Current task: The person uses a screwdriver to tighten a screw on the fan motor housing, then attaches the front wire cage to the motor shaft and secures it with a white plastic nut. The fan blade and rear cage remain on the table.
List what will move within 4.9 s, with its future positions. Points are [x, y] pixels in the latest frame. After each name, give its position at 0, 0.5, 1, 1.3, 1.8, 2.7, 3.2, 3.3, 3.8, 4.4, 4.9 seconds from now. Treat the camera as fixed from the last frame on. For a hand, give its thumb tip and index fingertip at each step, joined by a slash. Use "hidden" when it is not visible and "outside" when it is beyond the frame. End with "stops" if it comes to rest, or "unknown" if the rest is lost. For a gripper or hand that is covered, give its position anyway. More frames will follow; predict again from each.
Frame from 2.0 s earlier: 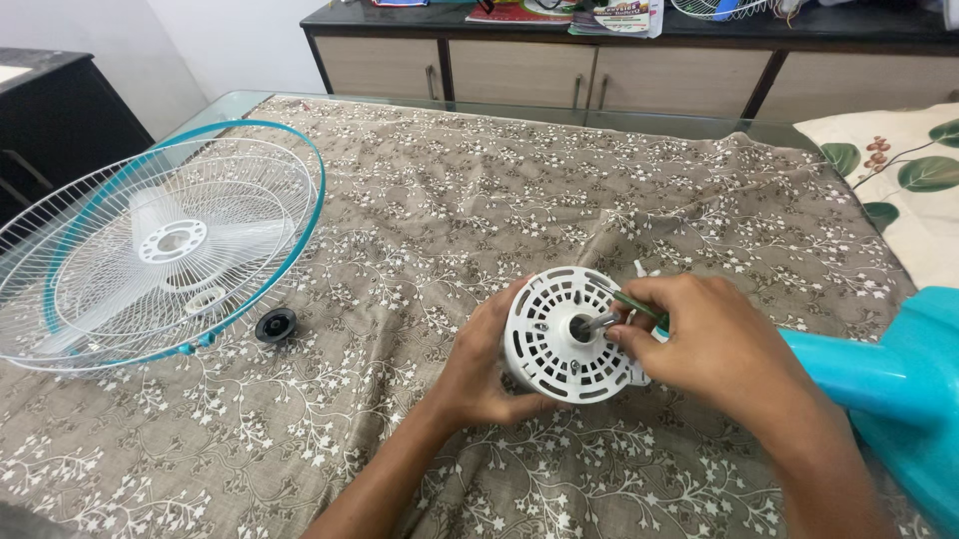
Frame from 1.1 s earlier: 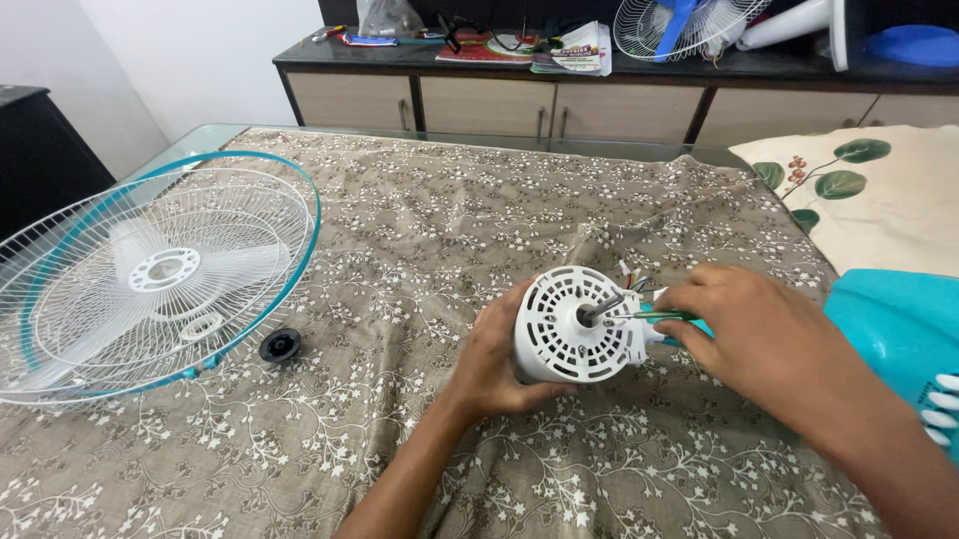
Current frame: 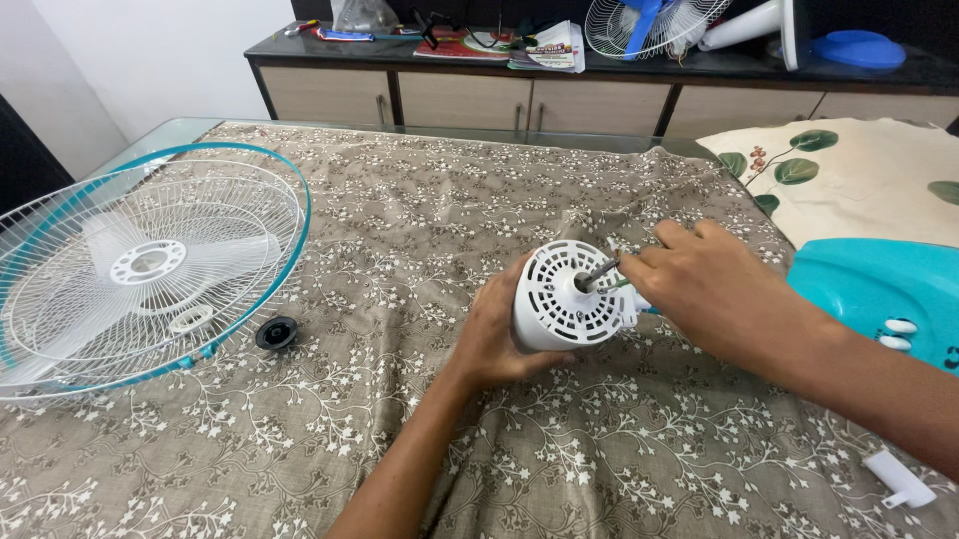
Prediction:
green-handled screwdriver: [622, 283] [612, 280] [626, 277] [616, 276] [619, 276] [625, 272] [624, 271] [623, 272] [624, 272] [628, 267] [629, 262]
right hand: [666, 287]/[645, 271] [649, 283]/[652, 280] [669, 269]/[652, 250] [660, 269]/[646, 265] [664, 268]/[659, 258] [626, 293]/[623, 249] [638, 291]/[644, 253] [636, 292]/[673, 256] [656, 261]/[641, 252] [648, 285]/[633, 251] [645, 272]/[634, 241]

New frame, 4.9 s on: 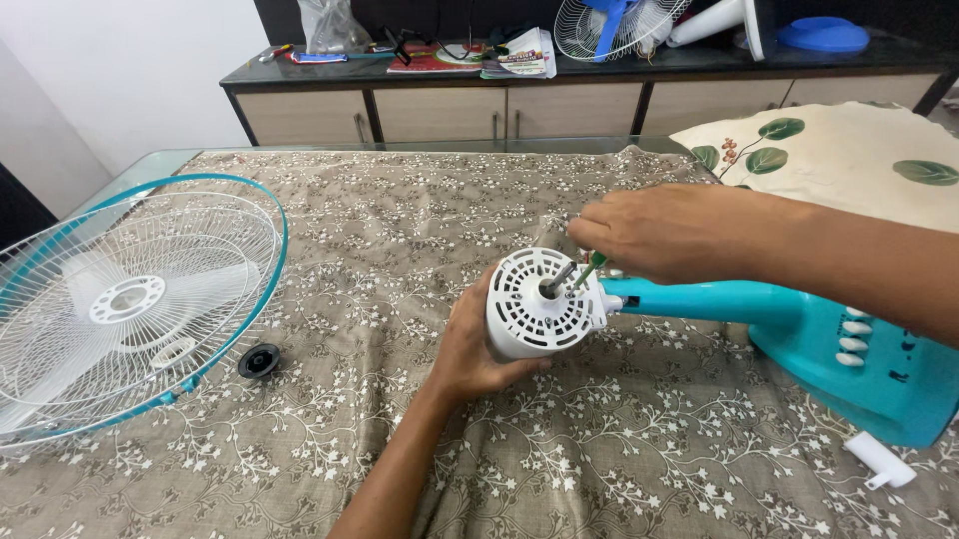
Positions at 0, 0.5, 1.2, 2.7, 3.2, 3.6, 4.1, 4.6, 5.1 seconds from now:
table fan body with white motor housing and teal stand: [539, 304] [541, 304] [541, 304] [540, 302] [534, 290] [534, 290] [524, 289] stops
green-handled screwdriver: [593, 265] [596, 266] [581, 275] [583, 278] [595, 236] [589, 235] [557, 216] [572, 229] [579, 262]
left hand: [548, 365]/[506, 261] [549, 366]/[502, 261] [549, 368]/[503, 262] [552, 362]/[505, 257] [551, 349]/[503, 251] [546, 342]/[494, 247] [538, 342]/[492, 257] [536, 343]/[495, 263] [545, 341]/[470, 254]
right hand: [609, 273]/[597, 244] [594, 284]/[604, 244] [589, 284]/[599, 249] [600, 292]/[587, 273] [580, 261]/[597, 255] [595, 254]/[590, 239] [562, 251]/[564, 234] [564, 248]/[590, 243] [572, 276]/[569, 259]

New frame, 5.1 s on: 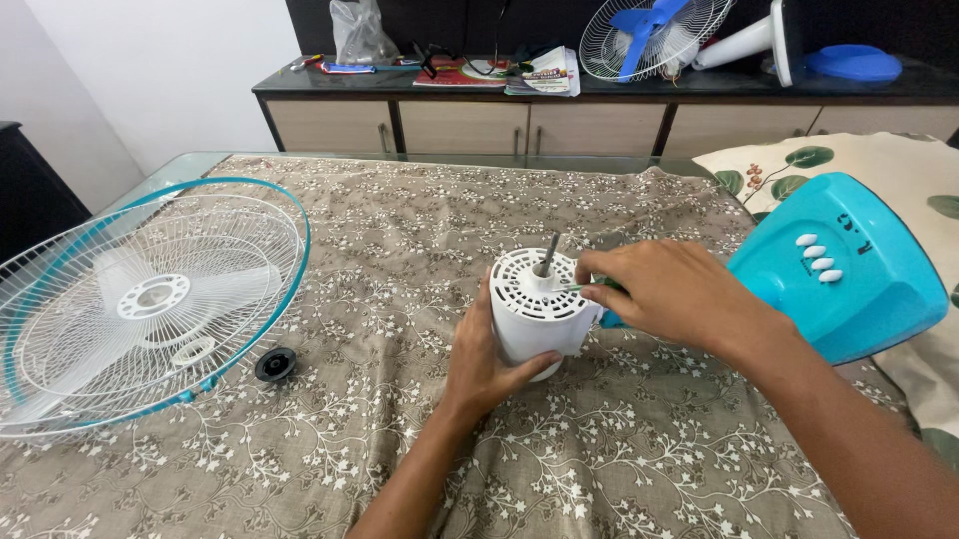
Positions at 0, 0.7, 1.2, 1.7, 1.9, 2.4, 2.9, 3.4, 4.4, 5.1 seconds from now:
green-handled screwdriver: [596, 284] [575, 291] [551, 291] [550, 294] [552, 291] [546, 288] [550, 289] [556, 283] [551, 289] [560, 275]
right hand: [589, 298]/[587, 281] [584, 299]/[581, 282] [566, 276]/[569, 277] [557, 289]/[569, 277] [561, 292]/[560, 271] [557, 271]/[556, 271] [569, 284]/[570, 278] [570, 267]/[546, 271] [569, 282]/[537, 268] [569, 277]/[553, 267]

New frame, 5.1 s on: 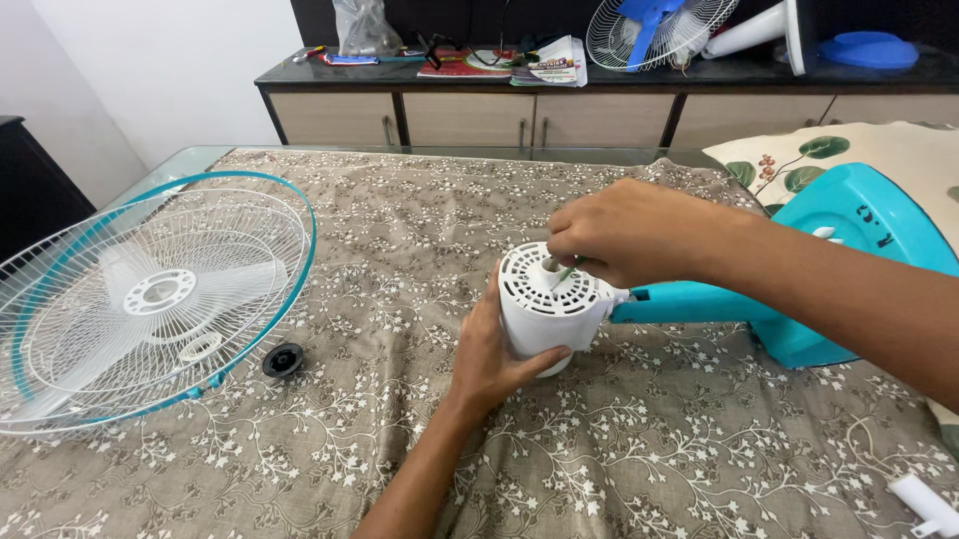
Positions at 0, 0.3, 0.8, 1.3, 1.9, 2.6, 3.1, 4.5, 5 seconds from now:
green-handled screwdriver: [572, 269] [581, 266] [584, 262] [574, 273] [570, 275] [558, 282] [563, 280] [557, 290] [568, 274]

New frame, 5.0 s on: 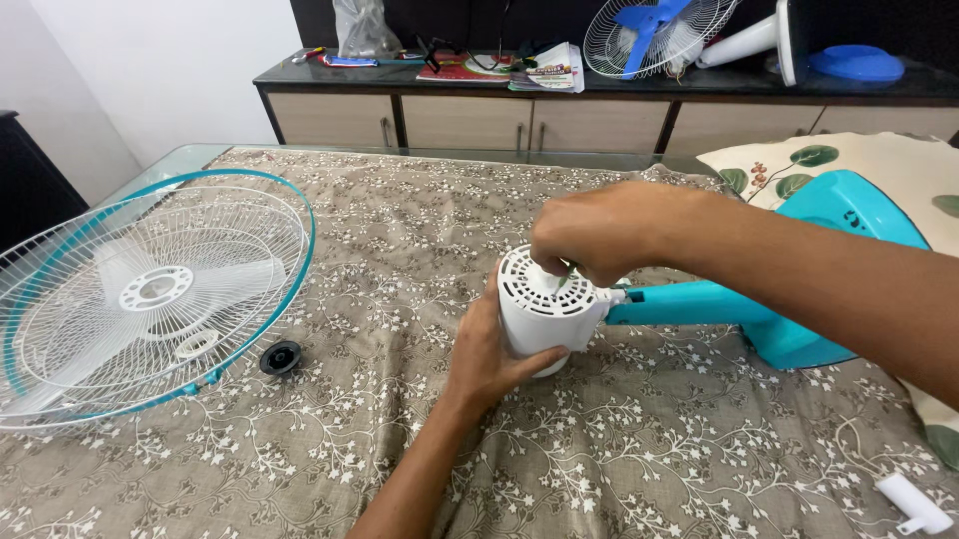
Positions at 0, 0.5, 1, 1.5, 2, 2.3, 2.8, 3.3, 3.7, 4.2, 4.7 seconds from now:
green-handled screwdriver: [566, 274] [566, 264] [558, 290] [559, 282] [565, 278] [599, 251] [596, 255] [585, 259] [582, 256] [582, 241] [604, 243]
right hand: [597, 271]/[566, 278] [572, 283]/[559, 281] [557, 277]/[571, 276] [573, 283]/[543, 282] [565, 286]/[582, 281] [594, 272]/[584, 251] [606, 264]/[595, 250] [603, 258]/[585, 249] [596, 250]/[594, 242] [610, 230]/[581, 225] [602, 251]/[606, 234]

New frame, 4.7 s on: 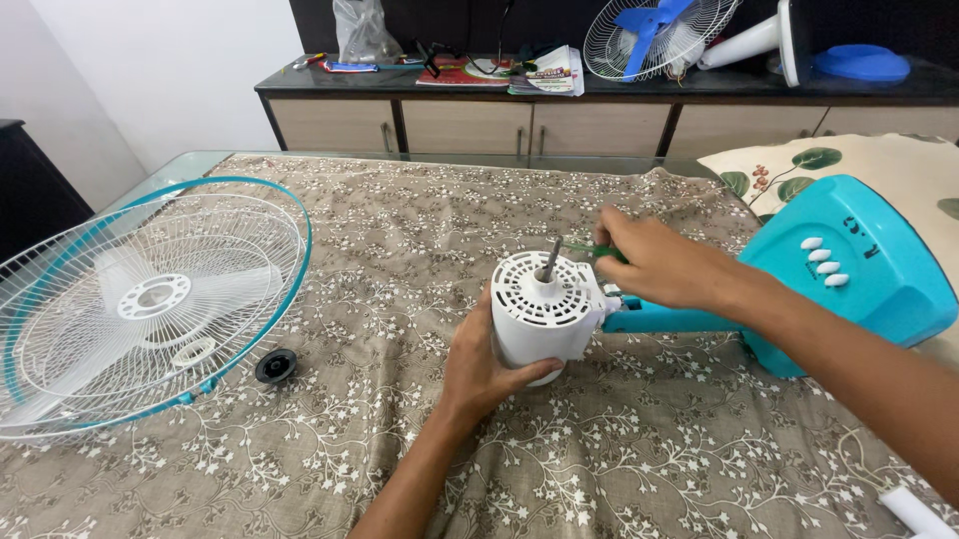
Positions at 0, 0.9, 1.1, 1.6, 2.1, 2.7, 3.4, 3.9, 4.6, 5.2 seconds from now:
table fan body with white motor housing and teal stand: [542, 310] [559, 322] [563, 337] [554, 341] stops
green-handled screwdriver: [599, 250] [628, 275] [630, 306] [623, 325] [635, 360] [621, 381] [615, 391] [607, 396] [627, 383] [598, 359]
left hand: [557, 367]/[505, 278] [559, 385]/[510, 289] [552, 379]/[513, 295] [539, 357]/[517, 296] [541, 361]/[514, 297] [545, 365]/[514, 297] stops
right hand: [598, 258]/[602, 241] [597, 274]/[595, 276] [610, 294]/[603, 299] [597, 311]/[598, 300] [607, 351]/[631, 341] [607, 381]/[619, 377] [597, 383]/[597, 392] [591, 388]/[592, 399] [594, 377]/[602, 355] [585, 366]/[590, 345]

